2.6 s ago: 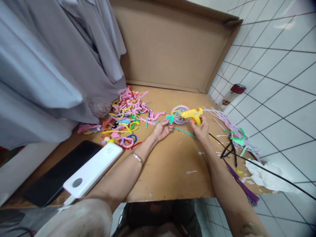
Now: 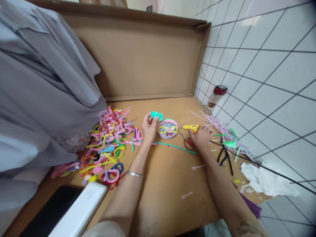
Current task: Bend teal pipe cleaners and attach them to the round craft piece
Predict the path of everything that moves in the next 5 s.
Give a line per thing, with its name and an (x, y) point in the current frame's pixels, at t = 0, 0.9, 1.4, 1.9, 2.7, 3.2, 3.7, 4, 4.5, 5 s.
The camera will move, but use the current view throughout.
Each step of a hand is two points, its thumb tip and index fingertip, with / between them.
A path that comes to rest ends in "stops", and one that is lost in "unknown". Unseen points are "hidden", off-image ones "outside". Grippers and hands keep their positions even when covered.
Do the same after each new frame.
bent teal pipe cleaner piece: (157, 116) (179, 116) (176, 121) (174, 125) stops
left hand: (159, 116)/(156, 115) (167, 123)/(163, 113) (163, 133)/(165, 123) (164, 135)/(165, 130) (164, 134)/(168, 129) (167, 134)/(168, 130) (168, 134)/(168, 130) (168, 134)/(168, 130) (167, 134)/(164, 126) (167, 134)/(164, 125)
right hand: (191, 129)/(197, 127) (180, 116)/(181, 117) (175, 122)/(178, 121) (173, 127)/(176, 125) (174, 127)/(178, 125) (174, 128)/(177, 125) (174, 128)/(177, 126) (173, 128)/(176, 127) stops

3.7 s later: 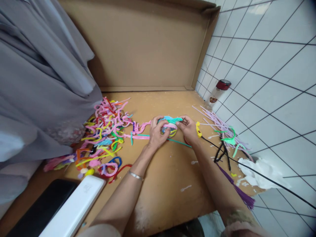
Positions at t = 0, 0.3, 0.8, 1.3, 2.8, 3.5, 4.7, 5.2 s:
yellow hot glue gun: (197, 126) (197, 126) (197, 126) (197, 126) (197, 126) (191, 124) (190, 115) (189, 115)
bent teal pipe cleaner piece: (176, 120) (175, 121) (173, 120) (175, 119) (179, 133) (175, 140) stops
right hand: (175, 123)/(178, 121) (174, 123)/(177, 121) (172, 122)/(174, 121) (174, 122)/(175, 121) (181, 134)/(180, 132) (189, 127)/(196, 128) (192, 120)/(195, 118) (190, 121)/(192, 118)

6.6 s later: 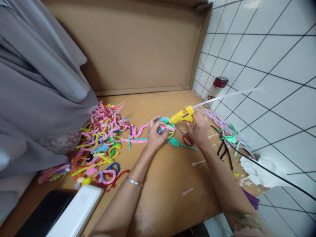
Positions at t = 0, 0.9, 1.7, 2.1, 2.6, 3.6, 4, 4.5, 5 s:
yellow hot glue gun: (183, 116) (185, 115) (184, 115) (184, 115) (185, 114) (192, 111) (192, 123) (195, 125) (195, 125)
bent teal pipe cleaner piece: (173, 142) (173, 142) (173, 142) (173, 142) (173, 142) (173, 142) (173, 142) (171, 141) (175, 131)
left hand: (167, 129)/(165, 128) (167, 129)/(161, 125) stops
right hand: (188, 121)/(187, 120) (191, 120)/(189, 119) (189, 120)/(188, 120) (189, 120)/(188, 119) (192, 121)/(189, 120) (191, 117)/(195, 117) (193, 124)/(199, 122) (173, 144)/(177, 142) (175, 134)/(179, 136)

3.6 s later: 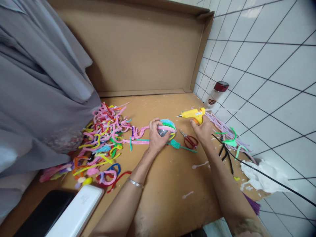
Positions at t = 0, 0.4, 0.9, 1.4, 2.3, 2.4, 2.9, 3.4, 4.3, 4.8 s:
yellow hot glue gun: (194, 115) (193, 126) (198, 127) stops
bent teal pipe cleaner piece: (175, 144) (175, 144) (173, 143) (176, 134) (179, 117) (177, 118) (176, 116) (174, 119) (170, 123) (170, 122)
right hand: (192, 120)/(196, 121) (193, 127)/(200, 125) (174, 147)/(178, 145) (176, 137)/(180, 138) (173, 123)/(174, 118) (172, 123)/(175, 117) (173, 118)/(177, 119) (174, 122)/(173, 121) (173, 125)/(171, 125) (173, 125)/(171, 125)

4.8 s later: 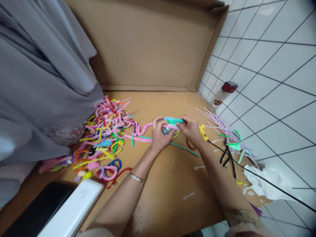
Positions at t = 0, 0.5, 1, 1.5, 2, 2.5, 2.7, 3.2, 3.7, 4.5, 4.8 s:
left hand: (173, 130)/(168, 125) (170, 129)/(167, 122) (171, 128)/(167, 122) (171, 128)/(167, 122) (170, 127)/(167, 121) (175, 129)/(170, 121) (179, 132)/(172, 120) (179, 133)/(172, 120) (178, 133)/(172, 120) (173, 127)/(170, 121) (172, 125)/(169, 122)
right hand: (177, 124)/(175, 124) (178, 124)/(177, 123) (179, 124)/(178, 124) (179, 125)/(179, 125) (180, 125)/(180, 126) (181, 126)/(181, 127) (181, 125)/(181, 127) (181, 125)/(181, 126) (181, 125)/(181, 126) (180, 126)/(179, 127) (180, 126)/(178, 127)

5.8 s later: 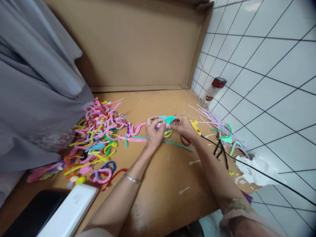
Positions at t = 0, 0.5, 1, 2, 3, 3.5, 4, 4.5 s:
left hand: (164, 122)/(164, 121) (164, 122)/(164, 121) (162, 124)/(164, 121) (161, 125)/(163, 122) (161, 126)/(162, 121) (159, 126)/(159, 121) stops

